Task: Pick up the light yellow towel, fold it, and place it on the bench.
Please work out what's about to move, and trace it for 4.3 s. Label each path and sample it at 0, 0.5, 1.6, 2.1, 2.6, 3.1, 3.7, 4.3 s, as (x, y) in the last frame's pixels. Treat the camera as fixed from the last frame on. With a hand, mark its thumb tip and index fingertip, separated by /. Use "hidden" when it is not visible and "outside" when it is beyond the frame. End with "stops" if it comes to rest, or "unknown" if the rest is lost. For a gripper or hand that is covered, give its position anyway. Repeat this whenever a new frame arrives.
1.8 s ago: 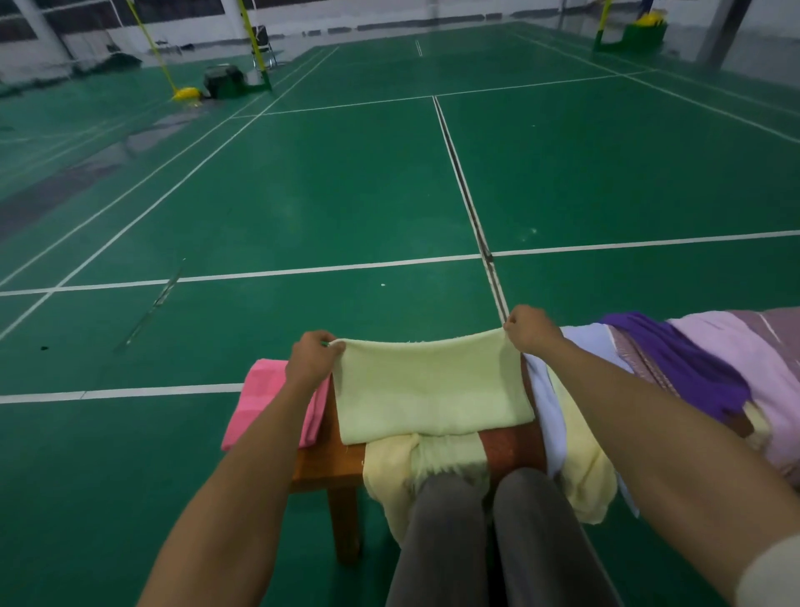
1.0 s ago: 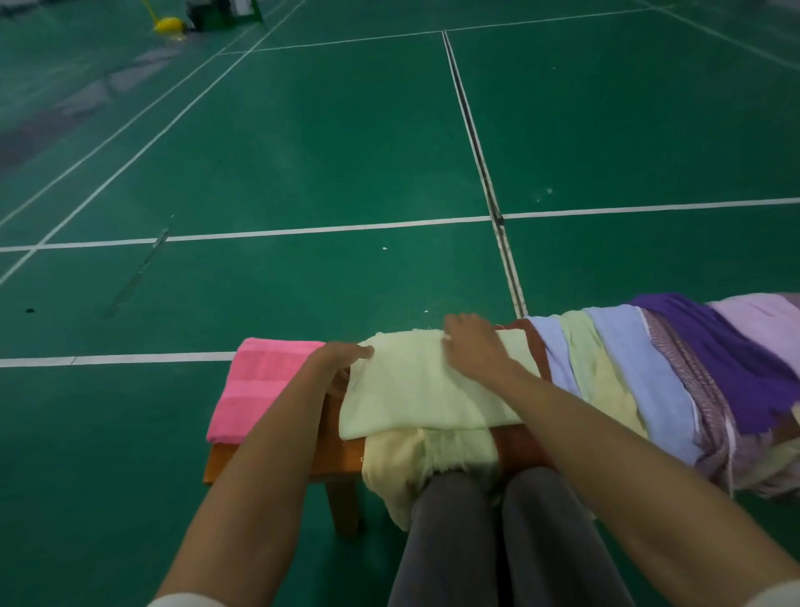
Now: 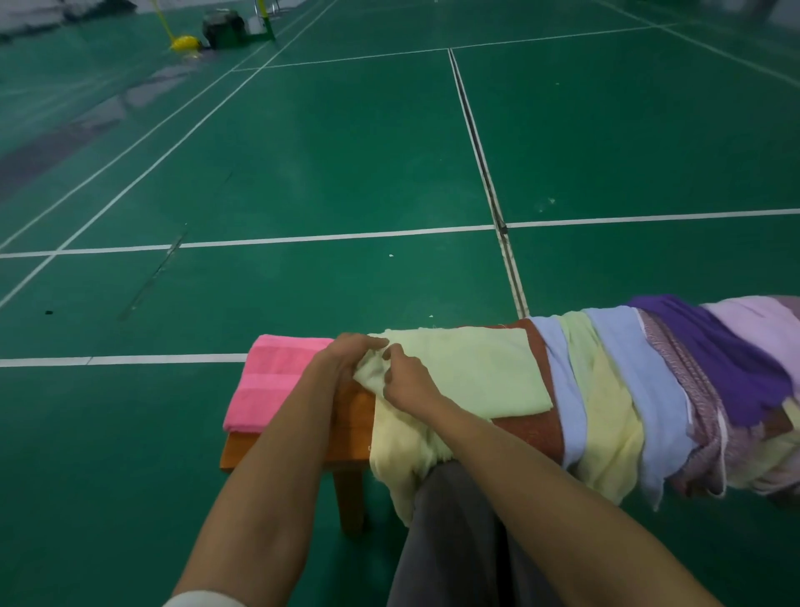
pale yellow-green towel: (460, 372) (469, 372) (481, 377) (521, 383) (495, 374) (506, 355) (480, 355) (351, 368)
left hand: (390, 349)/(382, 355) (399, 330)/(397, 327) (459, 317)/(450, 322) (513, 335)/(504, 336) (470, 347)/(449, 354) (490, 331)/(486, 335) (460, 313)/(447, 323) (321, 329)/(318, 332)
right hand: (385, 384)/(388, 354) (395, 369)/(412, 349) (473, 368)/(474, 357) (542, 383)/(536, 382) (507, 361)/(542, 352) (516, 347)/(508, 342) (496, 330)/(504, 329) (392, 333)/(389, 315)

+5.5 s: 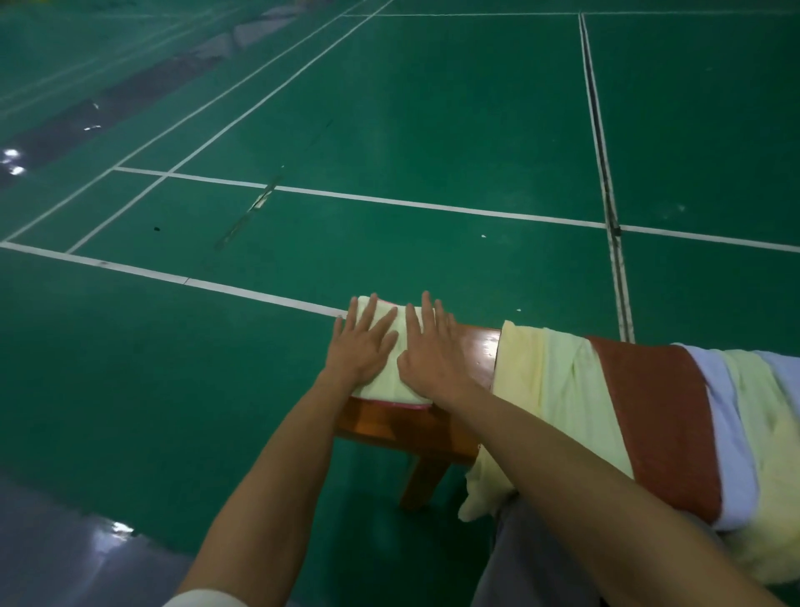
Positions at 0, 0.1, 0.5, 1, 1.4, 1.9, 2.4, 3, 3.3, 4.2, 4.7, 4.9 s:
yellow towel: (518, 375) (518, 375) (518, 375) (518, 375) (513, 431) (517, 430) (553, 398) (611, 292) (611, 306) (585, 314) (601, 314) (592, 334)
left hand: (394, 330)/(392, 306) (395, 333)/(398, 310) (401, 331)/(407, 305) (434, 344)/(433, 325) (542, 381)/(509, 381) (545, 304)/(544, 325) (593, 220)/(571, 257) (584, 125)/(586, 161) (587, 136)/(584, 174) (552, 157)/(536, 166) (549, 213)/(520, 209) (537, 187)/(517, 196)
right hand: (406, 350)/(414, 304) (395, 348)/(408, 310) (399, 354)/(422, 321) (448, 369)/(471, 339) (560, 415)/(547, 372) (557, 388)/(553, 383) (604, 253)/(596, 270) outside/(689, 154) (784, 169)/(649, 198) (799, 169)/(755, 180) outside/(743, 191) (798, 189)/(769, 199)

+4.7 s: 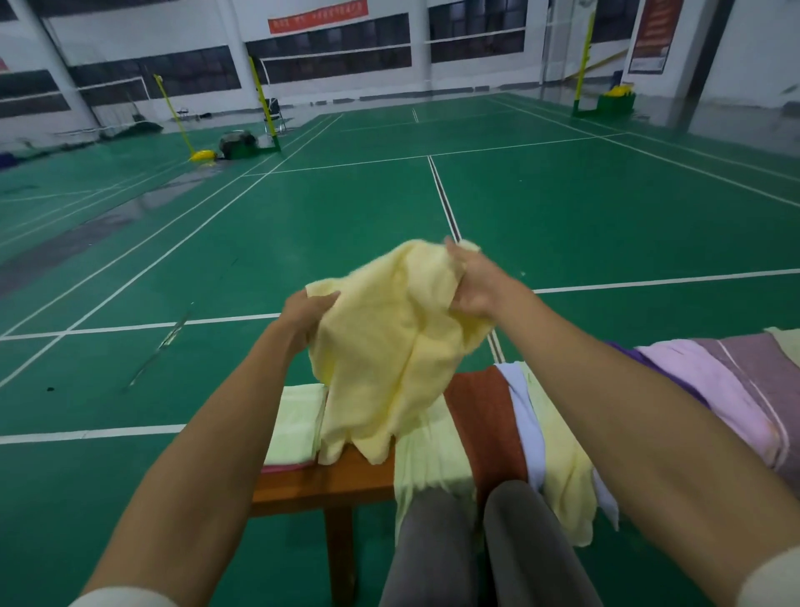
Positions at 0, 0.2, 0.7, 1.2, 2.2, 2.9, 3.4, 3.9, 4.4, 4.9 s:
yellow towel: (390, 347) (390, 361) (416, 353) (395, 317) (405, 321) (405, 295) (406, 308) (400, 305) (405, 296) (413, 420)
left hand: (343, 294)/(334, 295) (331, 281)/(329, 288) (342, 298)/(341, 309) (314, 249)/(316, 255) (316, 258)/(322, 243) (301, 230)/(299, 250) (311, 238)/(305, 259) (306, 248)/(308, 259) (310, 261)/(312, 260) (332, 428)/(330, 434)
right hand: (437, 248)/(424, 264) (444, 259)/(440, 265) (430, 277)/(430, 288) (461, 236)/(463, 240) (496, 224)/(492, 213) (498, 194)/(500, 207) (504, 196)/(496, 210) (484, 216)/(484, 226) (492, 221)/(488, 236) (509, 392)/(511, 402)

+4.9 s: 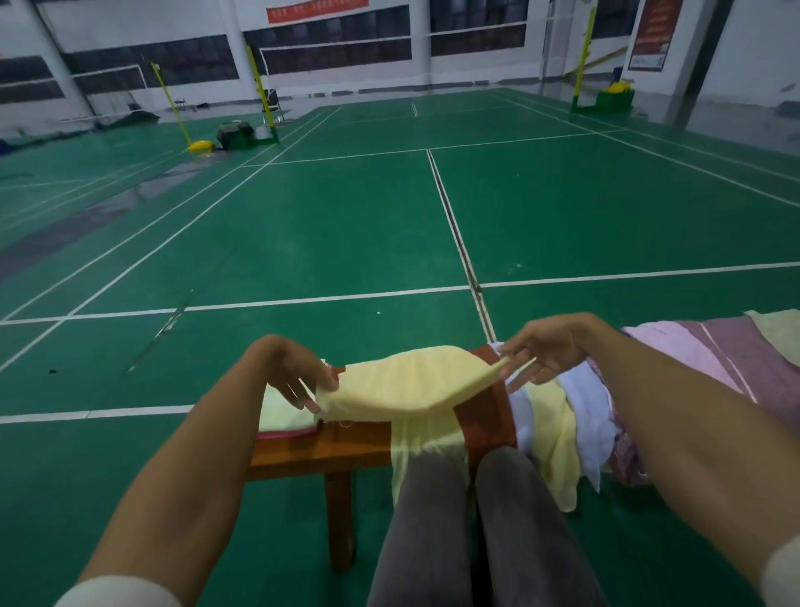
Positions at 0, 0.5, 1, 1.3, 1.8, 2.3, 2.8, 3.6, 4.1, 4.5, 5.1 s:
yellow towel: (410, 383) (416, 403) (413, 397) (409, 393) (411, 396) (413, 400) (421, 391) (413, 393) (418, 392) (431, 388) (428, 389)
left hand: (335, 391)/(332, 398) (336, 420)/(326, 425) (337, 360)/(329, 368) (331, 358)/(325, 365) (331, 364)/(329, 373) (340, 380)/(335, 377) (362, 393)/(341, 388) (344, 378)/(334, 369) (350, 381)/(342, 365) (358, 354)/(357, 343) (409, 334)/(400, 324)
right hand: (499, 357)/(501, 367) (499, 392)/(503, 405) (484, 341)/(489, 357) (474, 334)/(479, 348) (465, 339)/(474, 344) (461, 351)/(474, 336) (378, 393)/(383, 391) (323, 433)/(337, 410) (343, 419)/(338, 405) (370, 395)/(378, 383) (436, 379)/(436, 383)

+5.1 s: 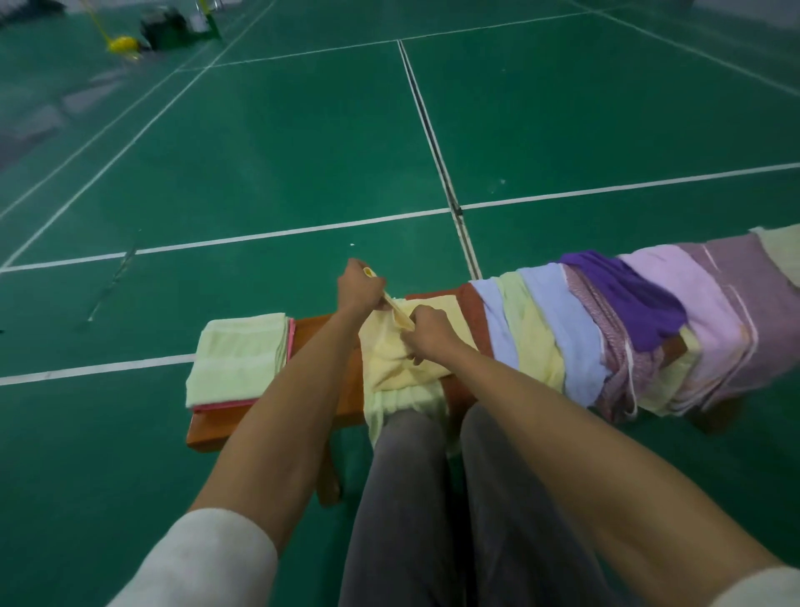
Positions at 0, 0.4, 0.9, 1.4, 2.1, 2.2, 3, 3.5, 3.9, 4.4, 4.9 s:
yellow towel: (402, 344) (418, 342) (434, 343) (434, 338) (422, 336) (420, 337) (317, 338) (241, 352) (229, 359) stops
left hand: (377, 282)/(367, 270) (408, 283)/(398, 271) (437, 295)/(424, 282) (406, 307)/(399, 293) (414, 316)/(398, 331) (415, 308)/(405, 328) (302, 320)/(291, 332) (218, 340)/(214, 336) (203, 335)/(168, 334) (241, 340)/(243, 318) (245, 356)/(240, 326)
right hand: (410, 334)/(411, 338) (445, 336)/(442, 340) (476, 347)/(466, 351) (478, 349)/(479, 359) (432, 323)/(458, 319) (431, 320)/(452, 319) (346, 315)/(362, 309) (272, 336)/(286, 328) (265, 339)/(279, 335) (245, 345)/(251, 315) (249, 350)/(264, 313)

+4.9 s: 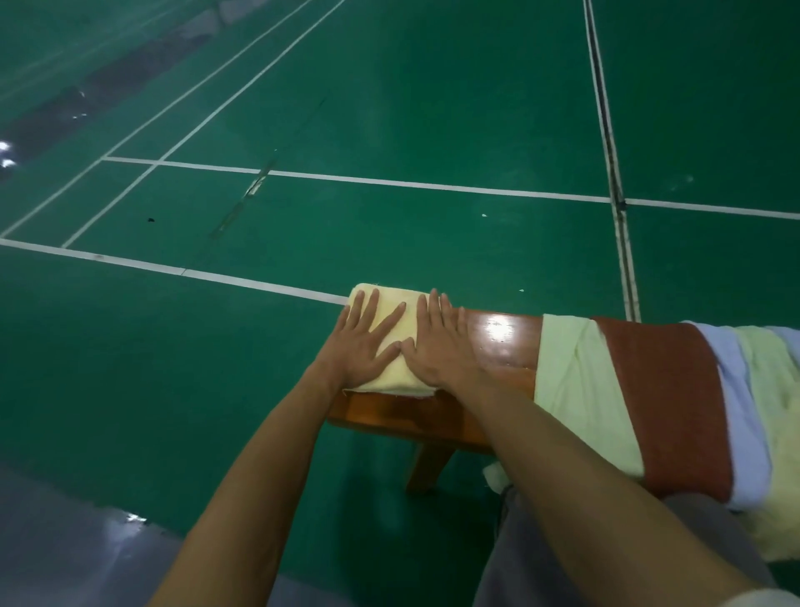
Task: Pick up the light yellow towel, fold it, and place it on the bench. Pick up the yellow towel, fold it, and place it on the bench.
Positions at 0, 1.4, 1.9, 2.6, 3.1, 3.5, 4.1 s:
pale yellow-green towel: (582, 388) (582, 388) (582, 388) (598, 427) (616, 434) (623, 391) (650, 370)
left hand: (399, 341)/(399, 303) (473, 323)/(471, 309) (564, 363)/(561, 347) (563, 386)/(541, 367) (580, 295)/(572, 307) (606, 189)/(604, 203) (589, 120)/(578, 159)
right hand: (403, 334)/(425, 294) (479, 334)/(483, 293) (570, 382)/(572, 347) (601, 408)/(594, 383) (623, 352)/(621, 362) (646, 326)/(619, 349) (664, 234)/(620, 247)

